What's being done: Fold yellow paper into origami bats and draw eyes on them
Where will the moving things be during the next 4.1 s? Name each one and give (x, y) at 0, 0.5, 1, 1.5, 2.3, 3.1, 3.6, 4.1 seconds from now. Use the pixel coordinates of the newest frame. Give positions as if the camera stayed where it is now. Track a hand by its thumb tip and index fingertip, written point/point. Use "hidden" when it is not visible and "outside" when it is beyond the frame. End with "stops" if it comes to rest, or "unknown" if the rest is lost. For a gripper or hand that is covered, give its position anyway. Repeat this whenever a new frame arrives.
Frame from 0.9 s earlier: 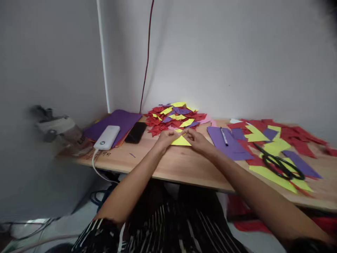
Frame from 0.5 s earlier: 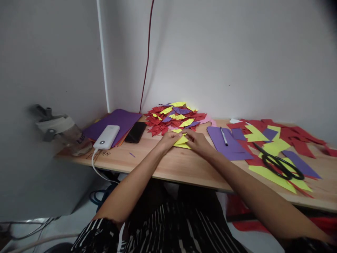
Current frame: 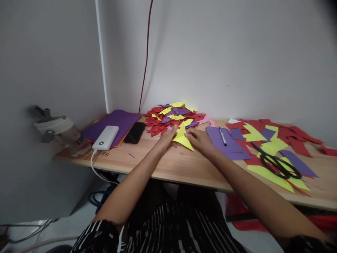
left hand: (179, 127)/(181, 139) (182, 139)/(180, 141) (180, 137)/(177, 140) (182, 136)/(179, 136) (182, 139)/(181, 136) (184, 142)/(182, 137) (181, 137)/(179, 134) (182, 139)/(179, 139)

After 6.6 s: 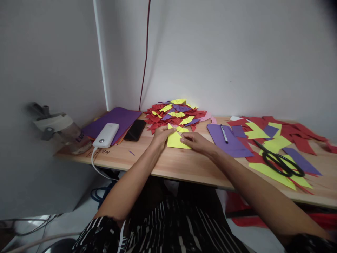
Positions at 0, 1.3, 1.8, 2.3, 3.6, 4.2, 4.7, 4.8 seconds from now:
folded yellow paper: (176, 140) (180, 143) (178, 140) (172, 136) (181, 144) (174, 137) (168, 133) (171, 135)
left hand: (178, 129)/(175, 130) (180, 130)/(180, 132) (176, 127)/(176, 129) (170, 122)/(170, 125) (184, 136)/(181, 134) (175, 126)/(171, 128) (169, 123)/(165, 125) (172, 125)/(169, 127)
right hand: (181, 141)/(187, 144) (181, 139)/(184, 142) (181, 139)/(187, 142) (183, 138)/(188, 142) (181, 139)/(184, 141) (183, 136)/(187, 140) (186, 133)/(189, 140) (187, 130)/(189, 138)

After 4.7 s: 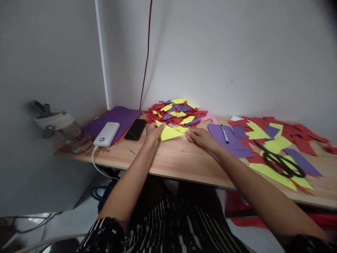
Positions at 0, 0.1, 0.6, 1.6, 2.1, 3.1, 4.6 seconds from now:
folded yellow paper: (168, 133) (171, 135) (179, 141) (178, 141) (180, 144) (176, 136) (181, 137)
left hand: (170, 122)/(166, 125) (173, 125)/(169, 127) (184, 135)/(181, 133) (175, 127)/(172, 131) unknown
right hand: (187, 132)/(190, 139) (187, 130)/(189, 138) (181, 137)/(184, 140) (183, 137)/(187, 141) (184, 138)/(184, 141) (188, 136)/(189, 139) (185, 135)/(186, 138)

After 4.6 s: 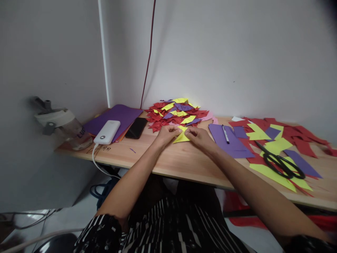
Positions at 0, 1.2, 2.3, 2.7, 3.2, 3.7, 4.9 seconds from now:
left hand: (183, 132)/(180, 133) (186, 135)/(184, 136) (179, 133)/(180, 130) (178, 129)/(179, 129) (180, 131)/(177, 130) (182, 132)/(180, 135) (185, 135)/(183, 140)
right hand: (186, 134)/(187, 137) (188, 134)/(189, 138) (186, 132)/(188, 131) (188, 131)/(188, 131) (189, 129)/(187, 130) (186, 132)/(187, 134) (187, 130)/(191, 136)

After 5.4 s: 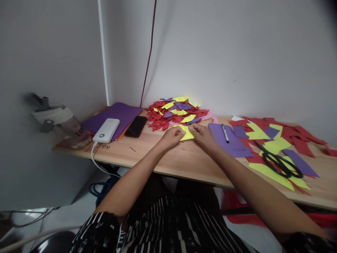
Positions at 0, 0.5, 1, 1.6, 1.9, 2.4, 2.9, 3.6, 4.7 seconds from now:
folded yellow paper: (187, 134) (183, 137) (180, 131) (183, 136) (185, 135) (187, 133) (187, 132) (184, 137) (183, 137)
left hand: (186, 134)/(183, 138) (183, 131)/(178, 136) (177, 125)/(174, 130) (183, 130)/(178, 135) (184, 132)/(181, 136) (185, 134)/(180, 140) (185, 133)/(180, 141) (182, 130)/(180, 136) (184, 129)/(178, 135)
right hand: (190, 128)/(193, 134) (185, 133)/(188, 138) (187, 133)/(189, 137) (186, 131)/(189, 136) (188, 130)/(190, 135) (191, 127)/(193, 133) (192, 126)/(196, 133) (185, 131)/(190, 137) (186, 131)/(187, 136)

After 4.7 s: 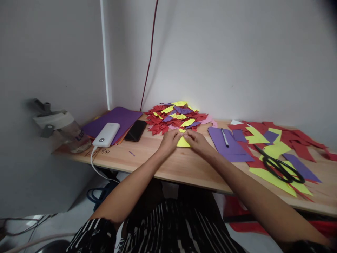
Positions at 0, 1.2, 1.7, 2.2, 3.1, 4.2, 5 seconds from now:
folded yellow paper: (183, 141) (187, 139) (188, 138) (186, 142) (180, 135) (187, 144) (188, 138)
left hand: (183, 134)/(178, 140) (188, 138)/(184, 144) (188, 139)/(182, 146) unknown
right hand: (185, 136)/(187, 140) (188, 132)/(194, 139) (190, 131)/(195, 139) (186, 133)/(191, 141) (187, 133)/(194, 142) (186, 135)/(190, 141) (190, 131)/(192, 137)

